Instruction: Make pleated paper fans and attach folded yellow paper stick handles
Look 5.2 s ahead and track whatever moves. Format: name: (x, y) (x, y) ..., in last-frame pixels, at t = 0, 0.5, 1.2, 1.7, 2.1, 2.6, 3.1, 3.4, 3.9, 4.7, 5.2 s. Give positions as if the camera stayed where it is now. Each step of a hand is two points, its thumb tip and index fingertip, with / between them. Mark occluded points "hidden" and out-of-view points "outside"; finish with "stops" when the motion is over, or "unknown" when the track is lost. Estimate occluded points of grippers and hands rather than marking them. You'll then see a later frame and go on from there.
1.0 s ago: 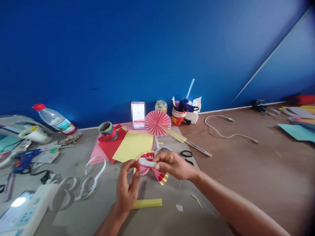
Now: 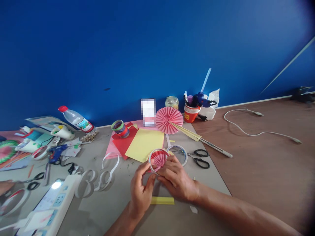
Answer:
thin white double-sided tape roll: (159, 161) (160, 161) (166, 153) (163, 157) (166, 158) (183, 191) (187, 195) (187, 191) (183, 185) (206, 140) (202, 144)
folded yellow paper strip: (159, 201) (159, 201) (159, 201) (159, 201) (159, 201) (159, 201) (159, 201) (159, 201) (159, 201) (159, 201) (150, 201)
strip of white double-sided tape: hidden hidden hidden hidden hidden hidden hidden hidden (166, 223) (128, 162) (133, 166)
left hand: (152, 175)/(150, 164) (152, 174)/(150, 173) (141, 170)/(141, 172) (149, 171)/(150, 171) (141, 175)/(144, 177) (133, 211)/(136, 217) (137, 212)/(139, 216) (135, 219)/(140, 222) outside (135, 201)/(133, 179) (135, 203)/(136, 183)
right hand: (160, 176)/(156, 175) (160, 175)/(155, 174) (167, 168)/(161, 166) (166, 171)/(160, 170) (165, 173)/(166, 176) (191, 217)/(194, 227) (197, 220)/(200, 231) (196, 214)/(197, 223) (195, 203)/(192, 211) (205, 150)/(198, 146) (174, 213)/(170, 209)

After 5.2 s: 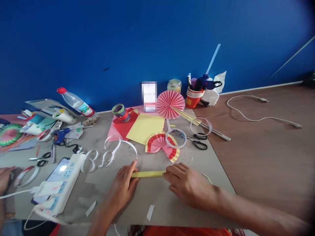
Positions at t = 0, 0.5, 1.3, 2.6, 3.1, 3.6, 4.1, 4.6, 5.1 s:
folded yellow paper strip: (149, 174) (149, 177) (153, 183) (157, 188) (157, 191) (155, 188) (155, 185) (159, 178) (158, 177)
strip of white double-sided tape: (133, 147) (131, 150) (139, 152) (153, 156) (156, 158) (154, 157) stops
left hand: (135, 177)/(136, 161) (134, 180)/(134, 164) (138, 181)/(139, 164) (145, 188)/(152, 169) (146, 192)/(155, 171) (146, 188)/(154, 169) (146, 186)/(151, 170) (149, 177)/(152, 166) (149, 178)/(152, 168)
right hand: (171, 184)/(167, 181) (160, 181)/(158, 170) (163, 180)/(165, 187) (166, 186)/(161, 188) (169, 194)/(159, 190) (163, 189)/(163, 190) (163, 185)/(160, 185) (165, 179)/(162, 179) (166, 175)/(169, 180)

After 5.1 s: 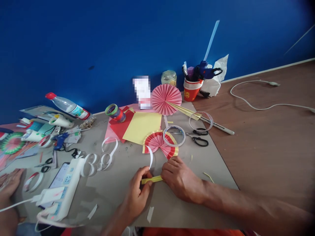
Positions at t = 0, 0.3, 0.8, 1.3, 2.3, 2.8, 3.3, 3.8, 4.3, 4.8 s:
folded yellow paper strip: (155, 179) (155, 178) (156, 179) (157, 181) (149, 180) (151, 179) (155, 189) (154, 196) (156, 193) (156, 185)
strip of white double-sided tape: (151, 156) (153, 155) (145, 153) (147, 154) (139, 156) (140, 155) (145, 158) (151, 159) (150, 160) (141, 166)
left hand: (147, 180)/(149, 169) (146, 178)/(151, 167) (145, 177)/(143, 165) (146, 183)/(146, 166) (137, 180)/(138, 166) (140, 181)/(139, 166) (141, 192)/(142, 172) (147, 196)/(148, 173) (146, 193)/(146, 171) (132, 195)/(135, 182)
right hand: (164, 176)/(167, 181) (164, 184)/(165, 182) (168, 180)/(163, 181) (170, 182)/(167, 185) (165, 174)/(162, 176) (166, 180)/(162, 181) (164, 192)/(155, 181) (164, 193)/(165, 198) (170, 189)/(174, 198) (175, 182)/(176, 188)

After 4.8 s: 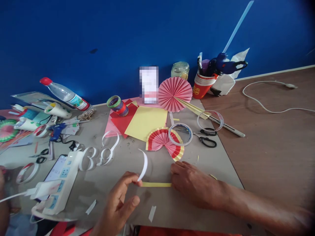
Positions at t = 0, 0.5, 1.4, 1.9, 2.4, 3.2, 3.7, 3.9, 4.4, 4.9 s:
folded yellow paper strip: (159, 185) (160, 186) (158, 185) (161, 184) (158, 184) (161, 187) (151, 191) (152, 192) (152, 186) (165, 178)
strip of white double-sided tape: (145, 165) (152, 202) (156, 197) (157, 183) (152, 172) (149, 164) (146, 181) (148, 182) (149, 185) (150, 188)
left hand: (136, 195)/(139, 181) (134, 200)/(134, 204) (140, 209)/(140, 210) (142, 194)/(143, 195) (142, 188)/(143, 184) (143, 184)/(140, 174) (147, 188)/(144, 178) (149, 189)/(146, 177) (149, 184)/(141, 168) (144, 178)/(137, 167)
right hand: (179, 183)/(180, 189) (177, 183)/(180, 189) (176, 180)/(179, 189) (176, 180)/(179, 188) (176, 179)/(178, 188) (177, 176)/(172, 179) (146, 175)/(148, 174) (148, 175)/(151, 175) (151, 170)/(153, 173) (182, 223)/outside

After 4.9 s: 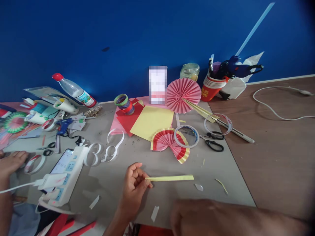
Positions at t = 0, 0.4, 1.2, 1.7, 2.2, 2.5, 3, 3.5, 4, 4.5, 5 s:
folded yellow paper strip: (170, 178) (180, 174) (185, 172) (183, 169) (182, 167) (181, 166) (180, 166) (179, 166) (178, 166) (176, 167) (173, 171)
left hand: (149, 177)/(141, 166) (151, 177)/(143, 166) (150, 176)/(144, 165) (149, 177)/(144, 165) (149, 178)/(145, 168) (150, 180)/(145, 169) (152, 179)/(147, 170) (151, 178)/(147, 173) stops
right hand: (189, 225)/outside (163, 192)/(161, 195) (160, 181)/(158, 184) (159, 179)/(156, 183) (160, 181)/(156, 184) (159, 180)/(157, 184) (159, 180)/(157, 185) (157, 180)/(156, 182) (158, 179)/(156, 180) (157, 181)/(154, 178) (161, 180)/(154, 161)

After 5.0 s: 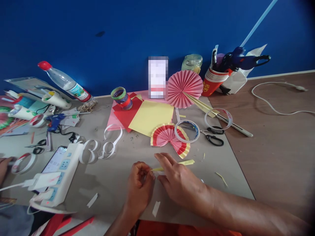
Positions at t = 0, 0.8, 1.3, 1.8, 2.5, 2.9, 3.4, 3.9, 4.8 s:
folded yellow paper strip: (175, 166) (162, 169) (161, 171) (167, 170) (172, 169) (171, 169) (171, 169) (172, 171) (159, 159)
strip of white double-sided tape: hidden (158, 170) (160, 171) (165, 170) (170, 168) (170, 169) (170, 169) (171, 171) (153, 153)
left hand: (153, 171)/(148, 170) (153, 172)/(148, 170) (155, 172)/(149, 171) (155, 172)/(150, 171) (155, 171)/(149, 170) (155, 172)/(150, 171) (155, 173)/(150, 172) (154, 173)/(148, 172) (159, 154)/(159, 160)
right hand: (163, 176)/(154, 157) (167, 174)/(165, 174) (171, 172)/(172, 176) (176, 171)/(173, 166) (185, 169)/(182, 166) (184, 167)/(183, 167) (182, 167)/(185, 168) (186, 168)/(186, 172) (166, 165)/(169, 168)

